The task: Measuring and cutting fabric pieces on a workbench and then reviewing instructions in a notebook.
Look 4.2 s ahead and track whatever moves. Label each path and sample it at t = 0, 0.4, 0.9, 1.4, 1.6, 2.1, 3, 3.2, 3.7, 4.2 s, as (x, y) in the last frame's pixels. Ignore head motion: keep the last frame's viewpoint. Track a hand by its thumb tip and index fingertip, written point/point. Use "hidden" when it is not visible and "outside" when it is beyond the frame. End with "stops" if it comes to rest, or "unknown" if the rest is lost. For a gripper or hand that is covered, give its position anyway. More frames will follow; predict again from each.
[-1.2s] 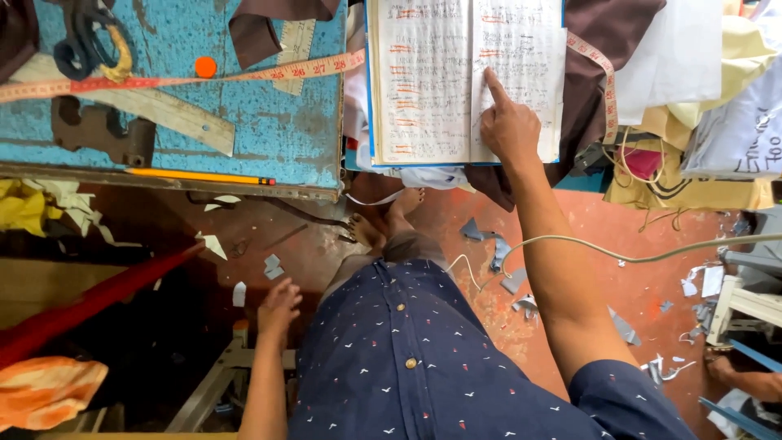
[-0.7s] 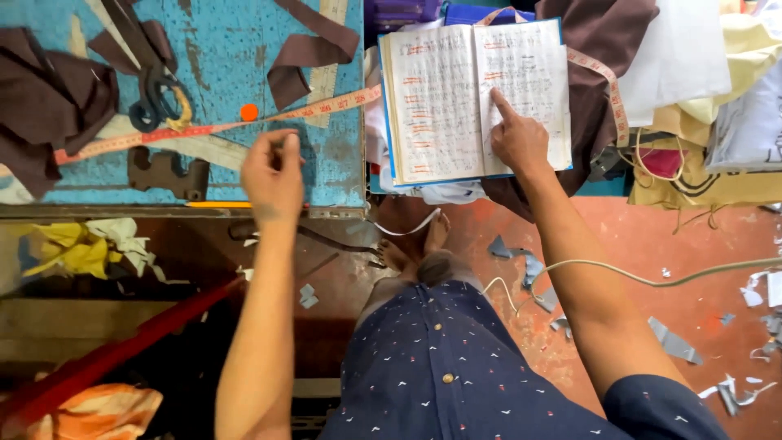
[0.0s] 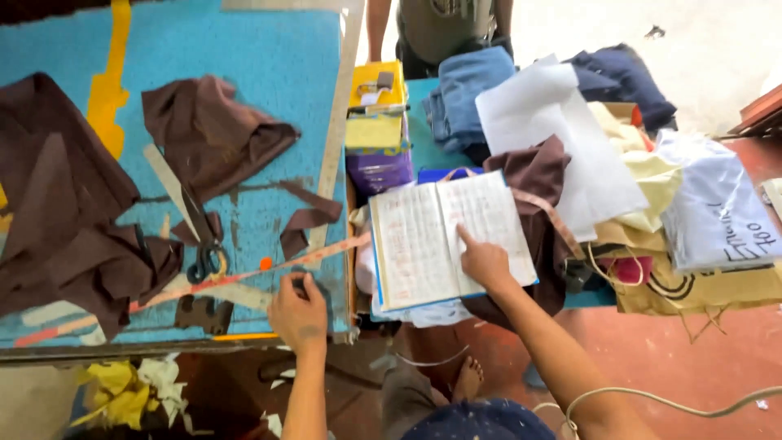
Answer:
right hand: (466, 254)/(458, 227) (466, 252)/(455, 223) (467, 250)/(457, 223) (473, 208)/(484, 171) (526, 134)/(578, 97) (500, 148)/(590, 87) (471, 192)/(517, 120) (487, 188)/(531, 121) (462, 261)/(466, 235) (456, 267)/(462, 234)

